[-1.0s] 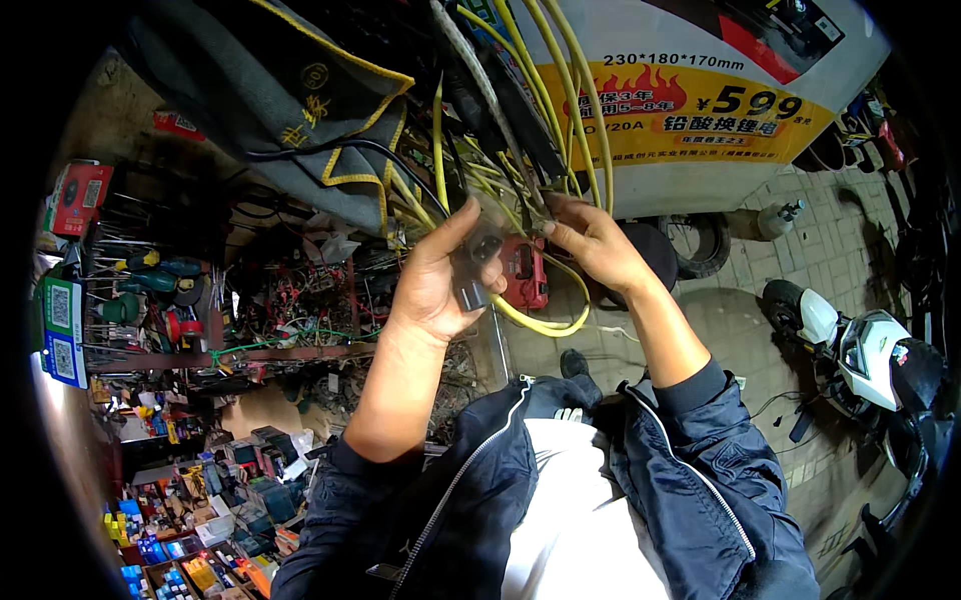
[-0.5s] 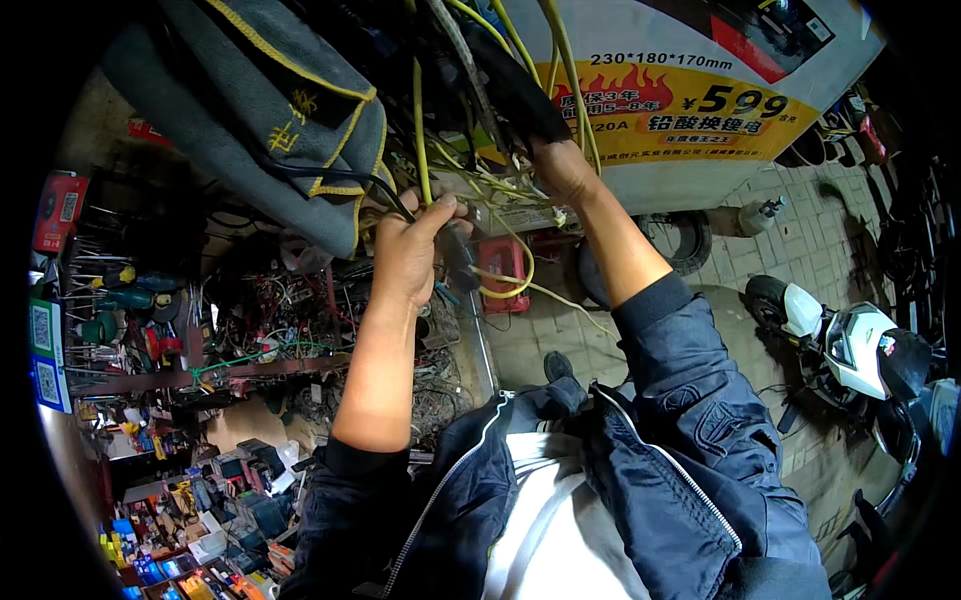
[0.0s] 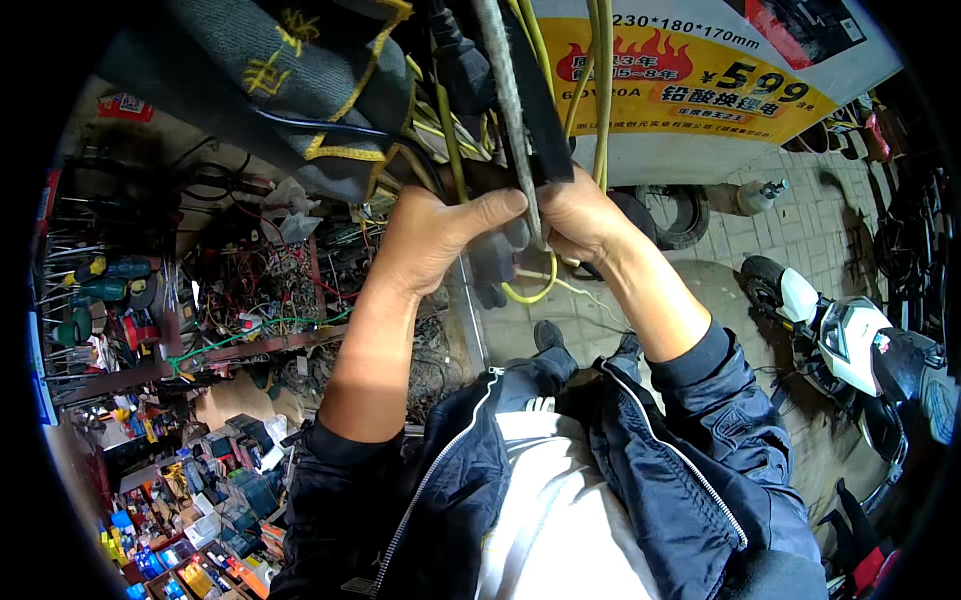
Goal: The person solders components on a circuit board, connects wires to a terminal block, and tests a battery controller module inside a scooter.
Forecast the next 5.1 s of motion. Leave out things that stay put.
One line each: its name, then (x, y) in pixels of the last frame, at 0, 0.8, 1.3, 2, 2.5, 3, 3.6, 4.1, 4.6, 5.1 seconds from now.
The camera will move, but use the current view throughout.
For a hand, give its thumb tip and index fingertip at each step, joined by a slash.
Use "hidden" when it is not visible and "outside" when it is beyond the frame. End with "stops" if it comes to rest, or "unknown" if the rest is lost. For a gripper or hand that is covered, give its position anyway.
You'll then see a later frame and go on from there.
bundle of yellow and black cables with plugs: (488, 165) (473, 166) (434, 154) (513, 167) (463, 153) (438, 139) (477, 149) (493, 124) (489, 118) (296, 48)
gray cloth with yellow trim: (270, 82) (270, 82) (270, 82) (270, 82) (270, 82) (247, 104) (267, 107) (184, 104) (210, 118) hidden
flat black rubber piece: (538, 105) (569, 41) (504, 47) (662, 79) (558, 47) (518, 43) (586, 48) (580, 18) (578, 28) outside
left hand: (501, 186)/(501, 170) (466, 204)/(488, 201) (387, 229)/(412, 219) (451, 186)/(462, 180) (427, 212)/(444, 176) (365, 171)/(354, 143) (383, 129)/(399, 120) (310, 222)/(305, 204) (354, 216)/(332, 207) (600, 168)/(582, 149)
right hand: (502, 188)/(491, 178) (556, 80)/(521, 87) (442, 83)/(448, 81) (560, 101)/(533, 144) (481, 66)/(469, 75) (445, 48)/(431, 51) (495, 75)/(466, 57) (542, 29)/(533, 19) (538, 43)/(523, 35) (309, 200)/(294, 107)

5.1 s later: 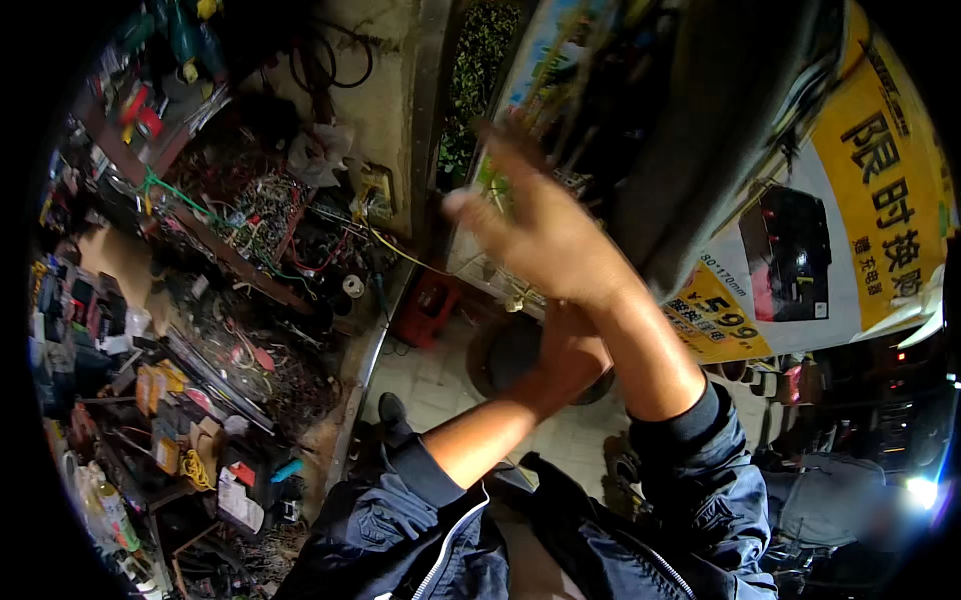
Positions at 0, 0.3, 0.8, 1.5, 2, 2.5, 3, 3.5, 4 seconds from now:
bundle of yellow and black cables with plugs: (578, 112) (539, 179) (595, 182) (563, 184) (579, 172) (531, 238) (531, 238) hidden hidden
flat black rubber piece: (706, 142) (760, 148) (773, 140) (752, 132) (762, 108) (626, 235) hidden hidden hidden
left hand: (609, 320)/(606, 301) (488, 223)/(495, 219) (599, 167)/(586, 156) (538, 104)/(543, 126) (515, 130)/(511, 128) (312, 498)/(316, 498) (168, 401)/(175, 400) unknown
right hand: (479, 204)/(516, 130) (593, 204)/(625, 159) (594, 204)/(627, 165) (565, 191)/(597, 152) (595, 211)/(615, 163) (395, 385)/(394, 371) (192, 348)/(196, 340) (71, 355)/(81, 355) unknown

